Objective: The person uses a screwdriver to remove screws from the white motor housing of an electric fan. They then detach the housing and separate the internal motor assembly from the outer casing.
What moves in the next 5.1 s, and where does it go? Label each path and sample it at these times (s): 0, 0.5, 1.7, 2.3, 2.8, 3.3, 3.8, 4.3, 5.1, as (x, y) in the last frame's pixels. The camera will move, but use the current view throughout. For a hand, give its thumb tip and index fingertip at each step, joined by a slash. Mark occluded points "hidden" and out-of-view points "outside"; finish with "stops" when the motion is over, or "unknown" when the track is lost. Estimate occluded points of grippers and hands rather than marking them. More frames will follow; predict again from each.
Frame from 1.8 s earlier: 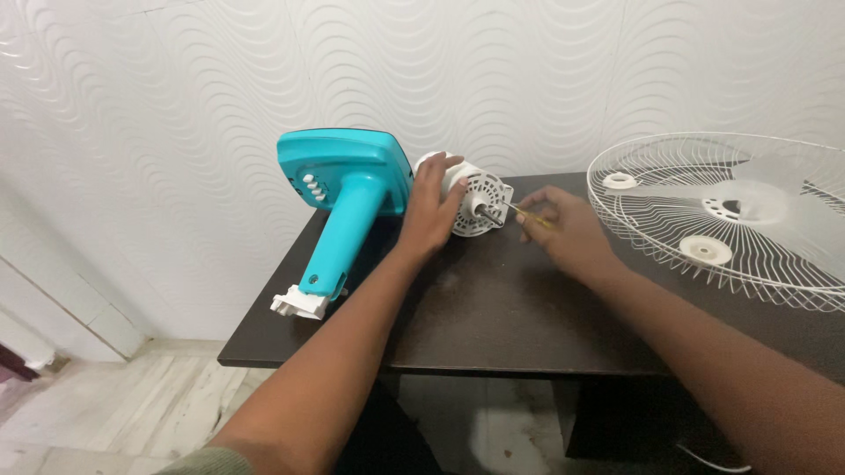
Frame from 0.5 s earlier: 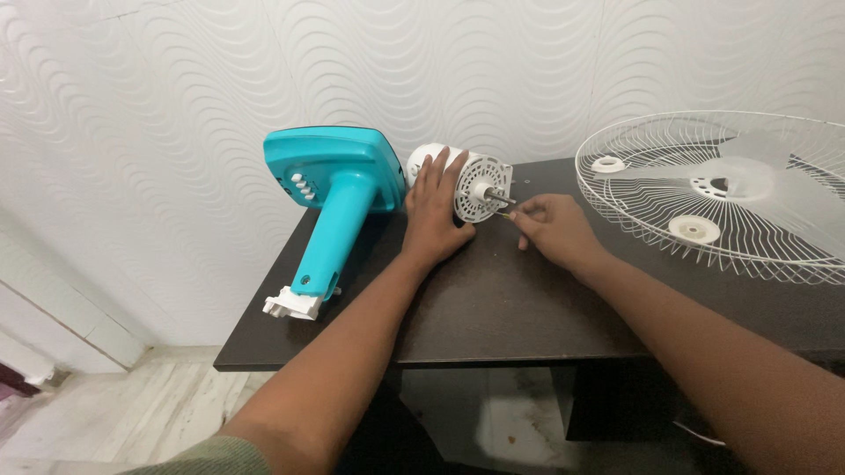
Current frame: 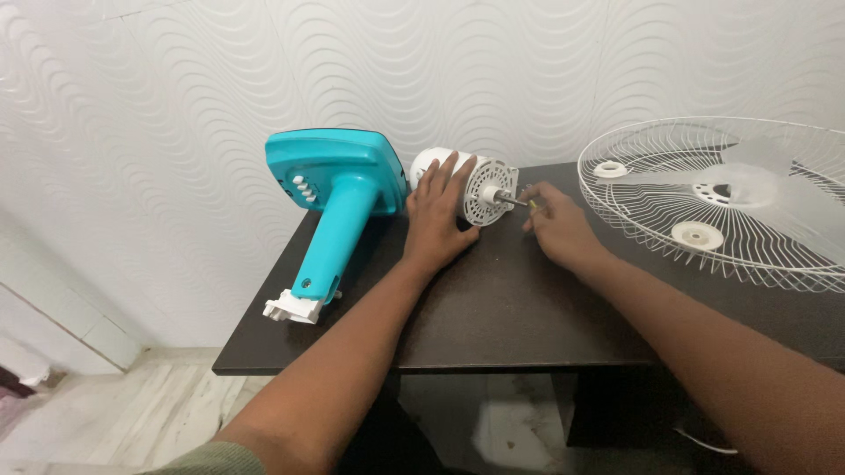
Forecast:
yellow-handled screwdriver: (531, 206) (511, 207) (513, 208) (511, 209) (526, 207) (523, 221) stops
right hand: (530, 208)/(521, 203) (492, 207)/(498, 212) (497, 219)/(499, 209) (491, 213)/(497, 215) (522, 215)/(528, 202) (518, 224)/(520, 215) stops

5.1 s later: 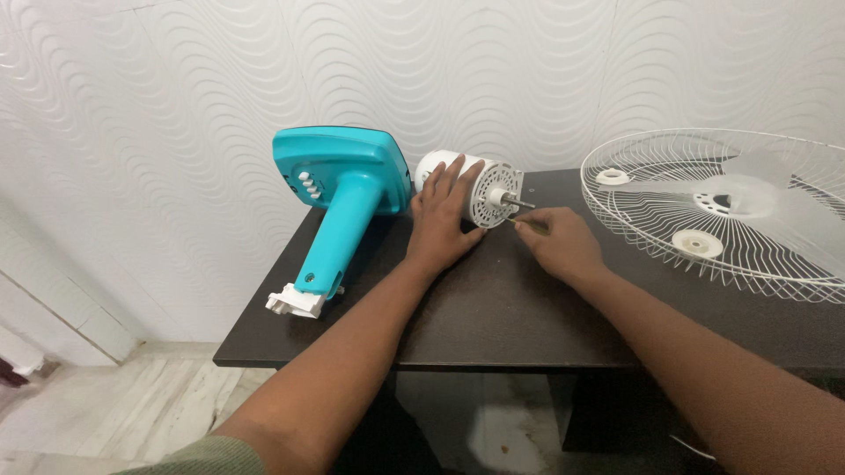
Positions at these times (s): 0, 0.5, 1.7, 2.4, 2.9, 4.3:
white fan motor housing: (469, 187) (470, 189) (488, 196) (495, 185) stops
yellow-handled screwdriver: (527, 223) (524, 232) (540, 218) (541, 220) (539, 220) (551, 223)
left hand: (483, 237)/(480, 165) (482, 239)/(479, 166) (499, 214)/(495, 164) (508, 190)/(498, 150) stops
right hand: (520, 228)/(521, 222) (515, 237)/(518, 226) (548, 219)/(547, 220) (547, 219)/(547, 218) (544, 220)/(543, 218) (536, 227)/(537, 216)

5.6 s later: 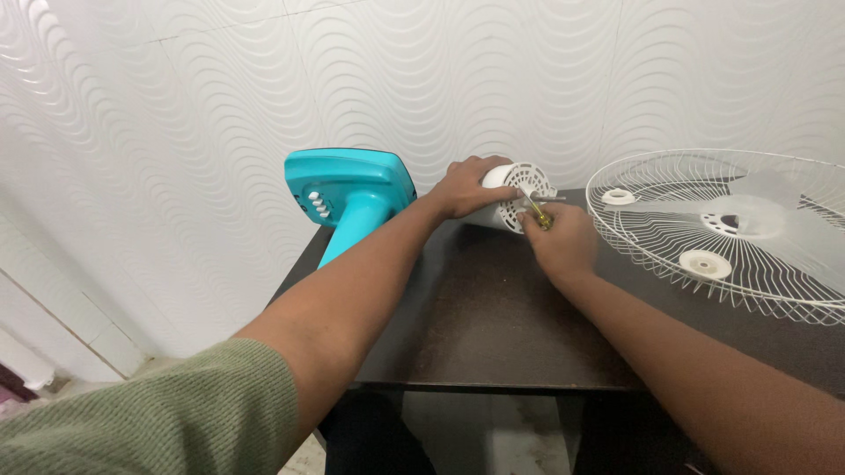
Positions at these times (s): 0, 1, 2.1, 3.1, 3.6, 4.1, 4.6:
white fan motor housing: (504, 194) (506, 195) (496, 210) stops
yellow-handled screwdriver: (537, 211) (541, 209) (635, 173) (630, 215) stops
left hand: (518, 196)/(513, 167) (522, 201)/(513, 168) (512, 235)/(494, 178) stops
right hand: (520, 215)/(529, 215) (522, 224)/(531, 225) (618, 210)/(619, 209) (625, 232)/(627, 231) (627, 237)/(631, 237) (629, 238)/(628, 231) (628, 237)/(627, 228)

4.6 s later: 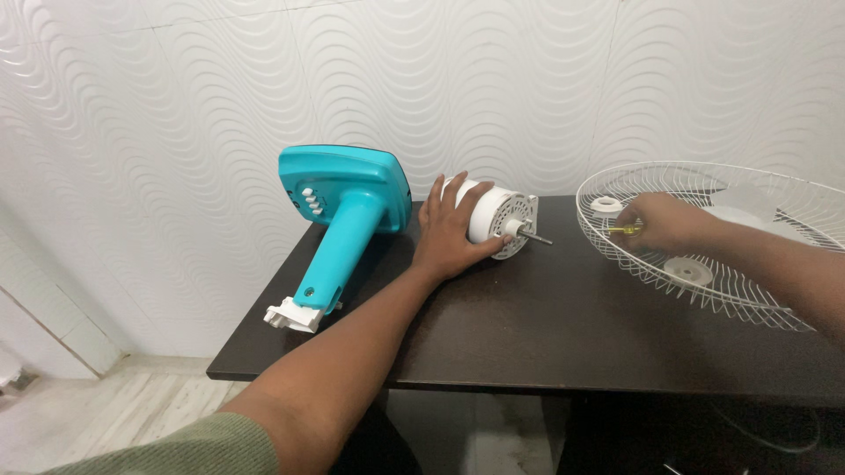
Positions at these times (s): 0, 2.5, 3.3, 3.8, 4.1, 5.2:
yellow-handled screwdriver: (622, 230) (535, 195) (532, 198) (541, 238) (539, 243) (522, 221)
left hand: (509, 245)/(490, 188) (348, 465)/outside (511, 235)/(489, 179) (506, 249)/(494, 183) stops
right hand: (620, 246)/(618, 237) (518, 204)/(525, 182) (543, 205)/(533, 196) (531, 238)/(528, 220) (528, 242)/(522, 226) (529, 234)/(522, 225)

